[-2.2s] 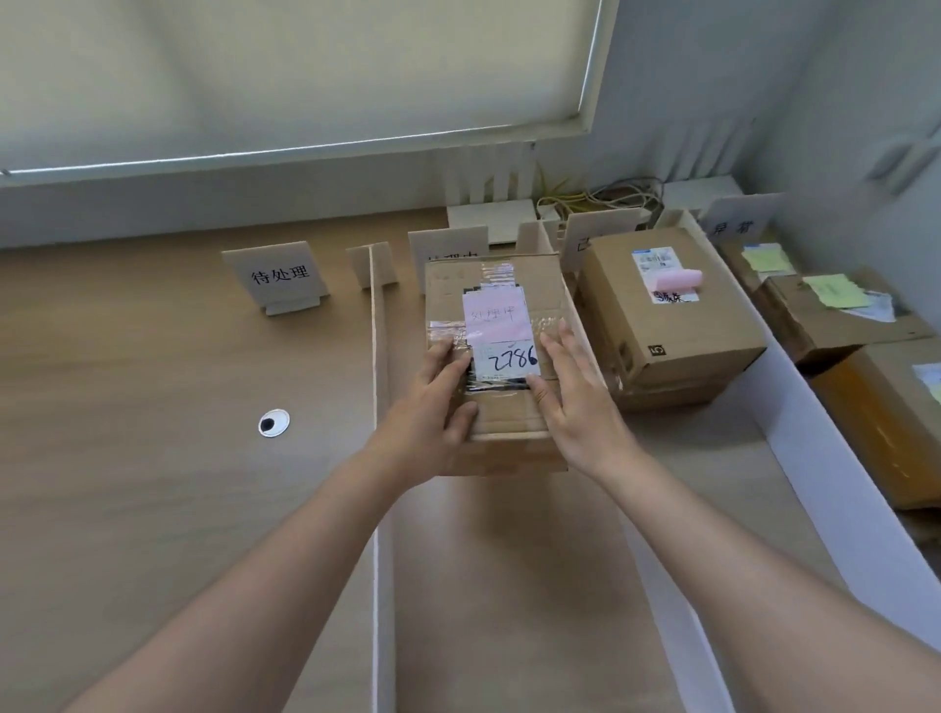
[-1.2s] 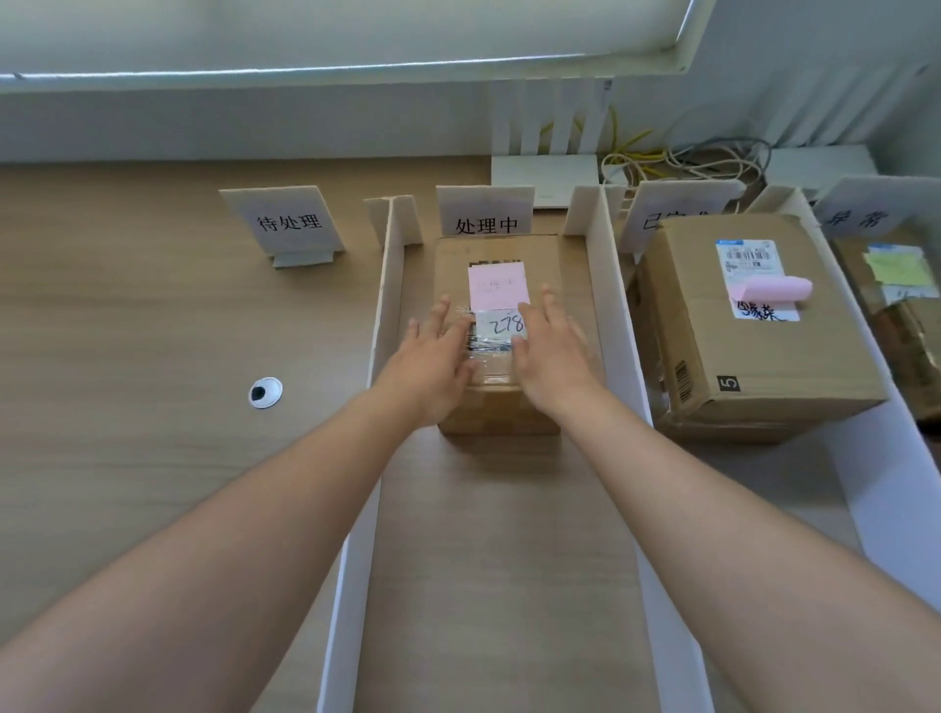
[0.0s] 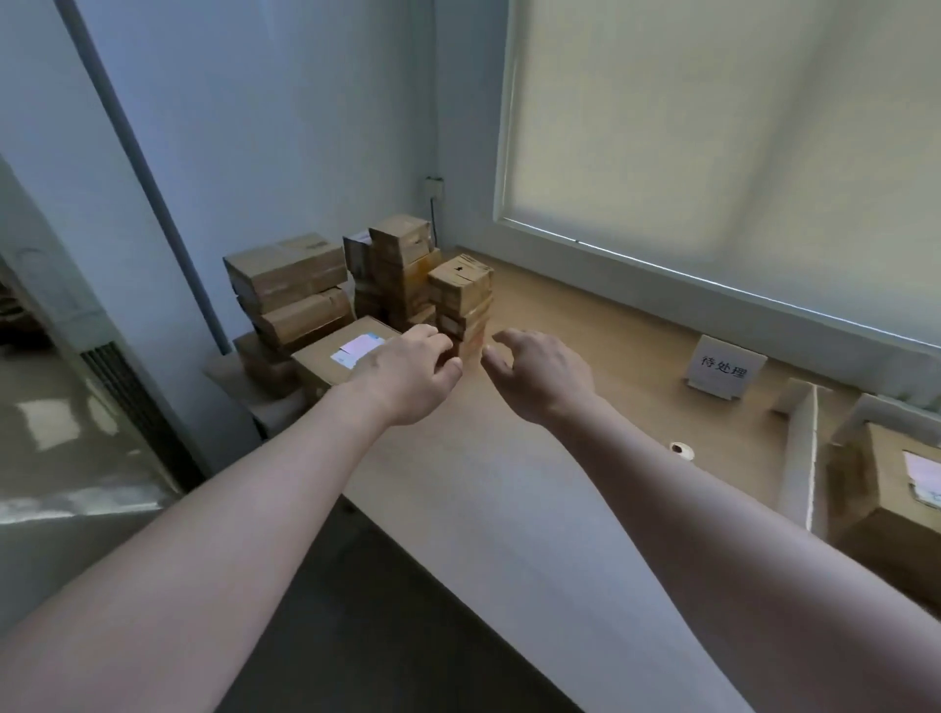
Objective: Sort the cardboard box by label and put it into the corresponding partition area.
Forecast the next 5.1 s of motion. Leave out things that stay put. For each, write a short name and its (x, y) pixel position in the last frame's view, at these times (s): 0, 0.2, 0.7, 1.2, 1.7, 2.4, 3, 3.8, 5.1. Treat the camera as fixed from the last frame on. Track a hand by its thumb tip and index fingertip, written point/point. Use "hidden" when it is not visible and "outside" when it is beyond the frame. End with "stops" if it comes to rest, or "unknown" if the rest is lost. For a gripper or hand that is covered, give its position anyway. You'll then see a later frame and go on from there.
cardboard box with pink note and 616 logo: (341, 360) (341, 360) (341, 360) (374, 377) (384, 378) (492, 395) (627, 432) (716, 435) (730, 418)
left hand: (461, 355)/(451, 340) (387, 347)/(384, 327) (329, 344)/(336, 332) (331, 345)/(350, 339) (336, 356)/(357, 341) (426, 381)/(462, 359) (586, 418)/(613, 395) (713, 424)/(717, 400) (643, 353)/(637, 343)
right hand: (485, 342)/(496, 349) (407, 336)/(420, 353) (361, 344)/(372, 342) (338, 357)/(379, 347) (334, 364)/(381, 349) (429, 398)/(490, 372) (584, 429)/(647, 407) (718, 423)/(748, 411) (666, 343)/(672, 338)

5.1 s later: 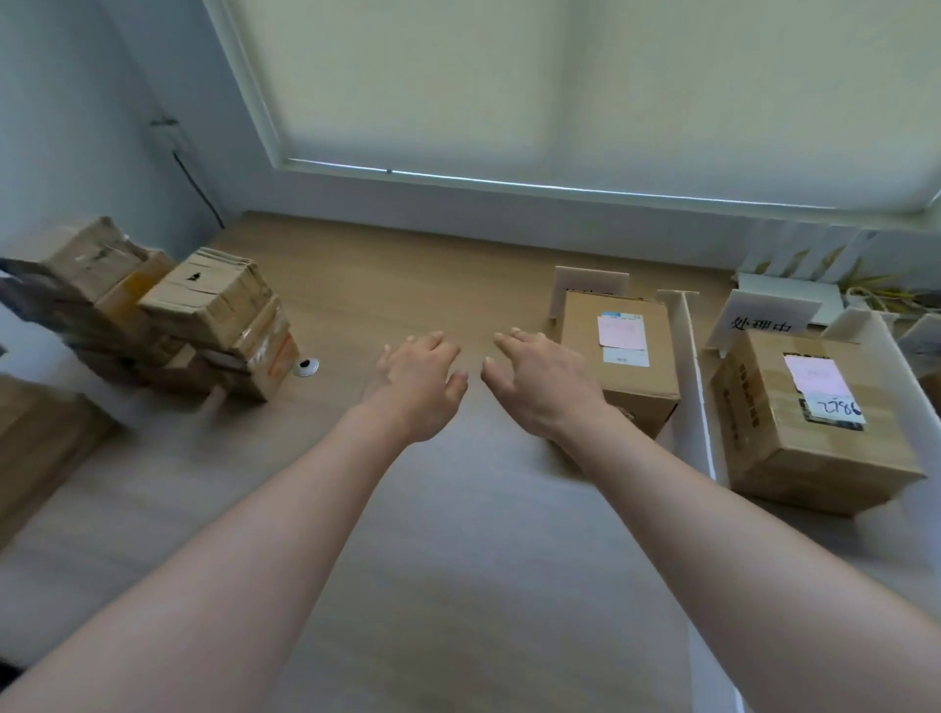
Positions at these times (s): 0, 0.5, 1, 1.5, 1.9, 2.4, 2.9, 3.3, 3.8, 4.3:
left hand: (463, 370)/(455, 348) outside/(7, 462) outside outside outside outside outside outside outside outside
right hand: (485, 355)/(498, 332) (7, 514)/(95, 465) outside outside outside outside outside outside outside outside

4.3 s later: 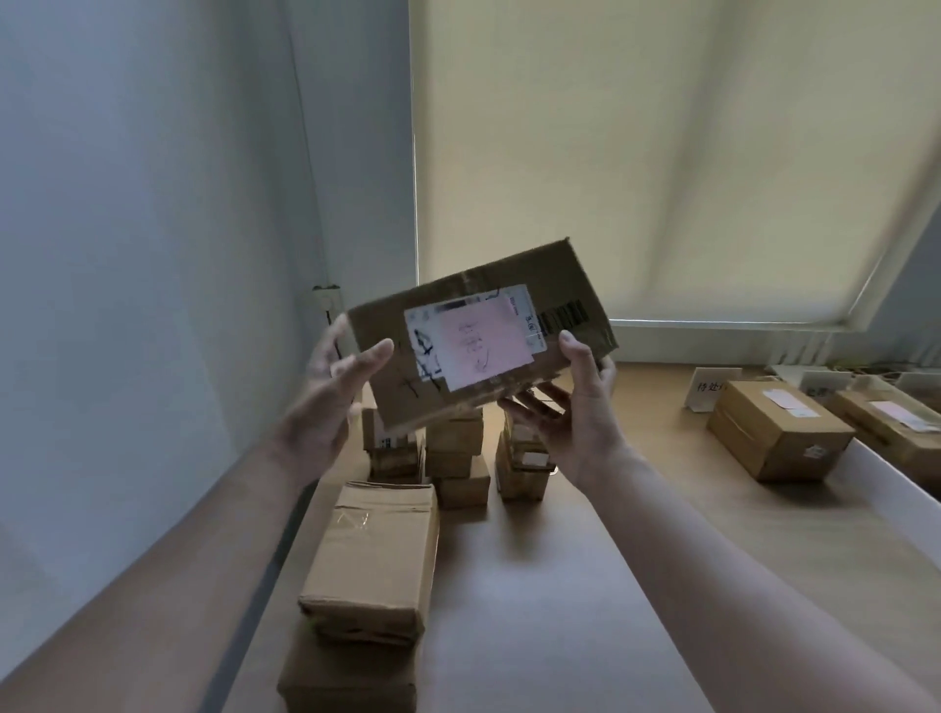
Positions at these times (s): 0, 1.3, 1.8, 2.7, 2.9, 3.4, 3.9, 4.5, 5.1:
long cardboard box with barcode and pink note: (478, 335) (831, 396) outside outside outside outside outside outside outside
left hand: (397, 355)/(360, 319) (873, 414)/(813, 357) outside outside outside outside outside outside outside
right hand: (555, 341)/(574, 341) outside/(914, 468) outside outside outside outside outside outside outside

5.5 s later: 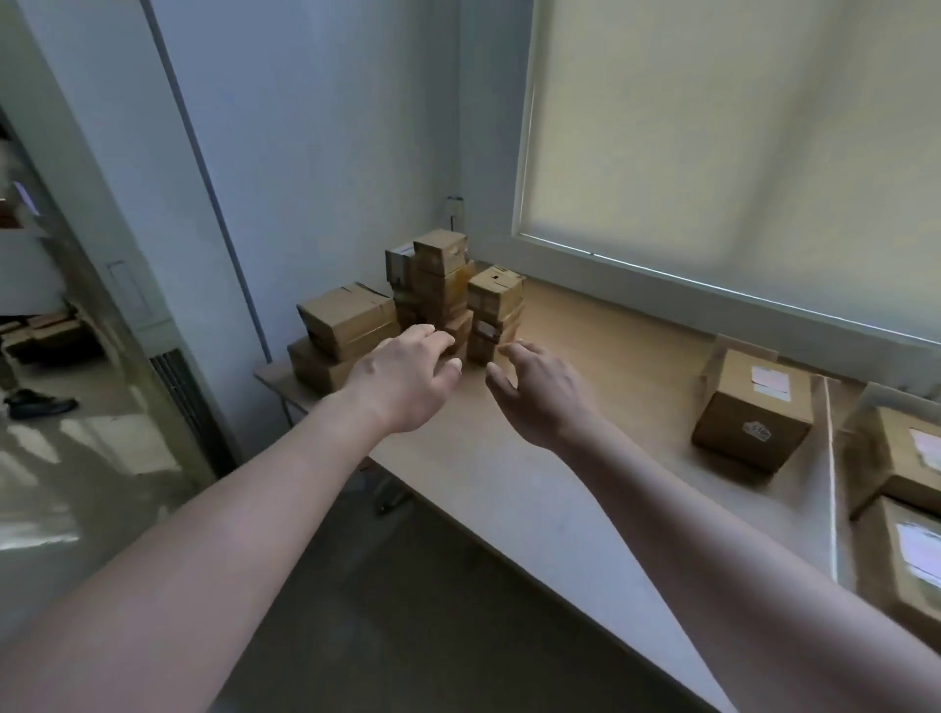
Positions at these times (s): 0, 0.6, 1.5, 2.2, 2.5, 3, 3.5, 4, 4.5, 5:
small worn cardboard box with green note: (350, 318) (350, 318) (348, 307) (342, 268) (342, 238) (346, 234) (359, 226) (349, 239) (354, 247) (436, 301)
left hand: (460, 356)/(452, 331) (342, 303)/(343, 295) (335, 304)/(346, 300) (322, 241)/(329, 254) (302, 224)/(322, 239) (310, 212)/(337, 231) (330, 226)/(337, 228) (320, 243)/(327, 242) (324, 255)/(336, 228) (399, 313)/(415, 282)
right hand: (490, 361)/(503, 363) (360, 309)/(373, 319) (343, 304)/(369, 299) (348, 253)/(384, 252) (358, 224)/(370, 240) (375, 233)/(381, 229) (372, 237)/(382, 246) (360, 249)/(375, 244) (366, 264)/(388, 249) (458, 331)/(475, 301)

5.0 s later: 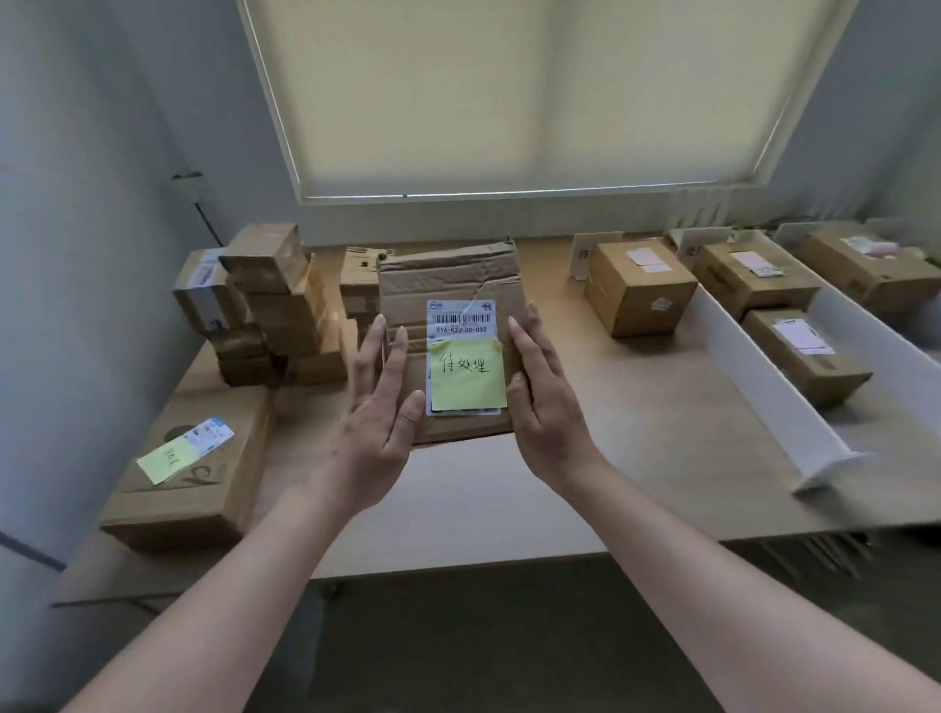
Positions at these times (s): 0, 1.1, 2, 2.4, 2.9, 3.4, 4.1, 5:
small worn cardboard box with green note: (456, 343) (717, 320) (674, 337) stops
left hand: (421, 391)/(402, 329) (713, 325)/(702, 305) (674, 344)/(663, 331) (670, 348)/(663, 323) (674, 307)/(653, 296) (600, 321)/(566, 318) (298, 441)/(281, 435) (152, 463)/(161, 451)
right hand: (519, 368)/(516, 316) (762, 324)/(750, 300) (706, 346)/(694, 327) (704, 343)/(693, 325) (696, 296)/(680, 283) (624, 311)/(600, 297) (328, 423)/(328, 409) (184, 456)/(209, 433)

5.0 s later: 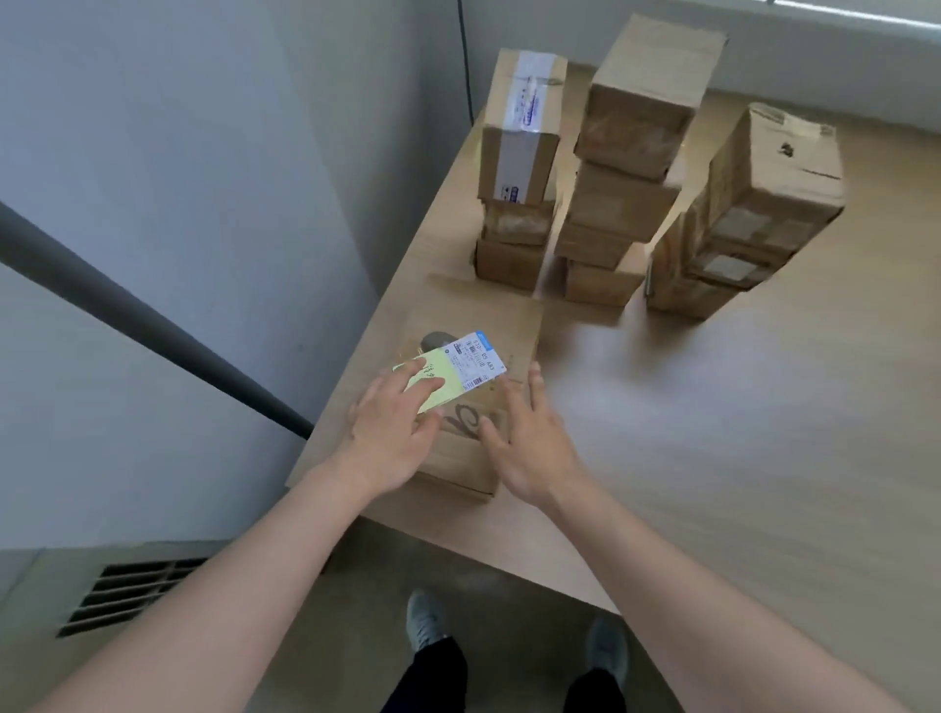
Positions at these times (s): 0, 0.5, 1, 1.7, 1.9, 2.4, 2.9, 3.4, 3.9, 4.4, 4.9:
flat cardboard box with slanted label and green note: (463, 379) (457, 383) (479, 412) (827, 708) outside hidden outside outside outside outside outside
left hand: (437, 408)/(438, 381) (420, 442)/(428, 400) (445, 530)/(424, 453) outside outside unknown
right hand: (479, 414)/(498, 375) (440, 467)/(495, 397) (488, 564)/(541, 452) outside outside unknown

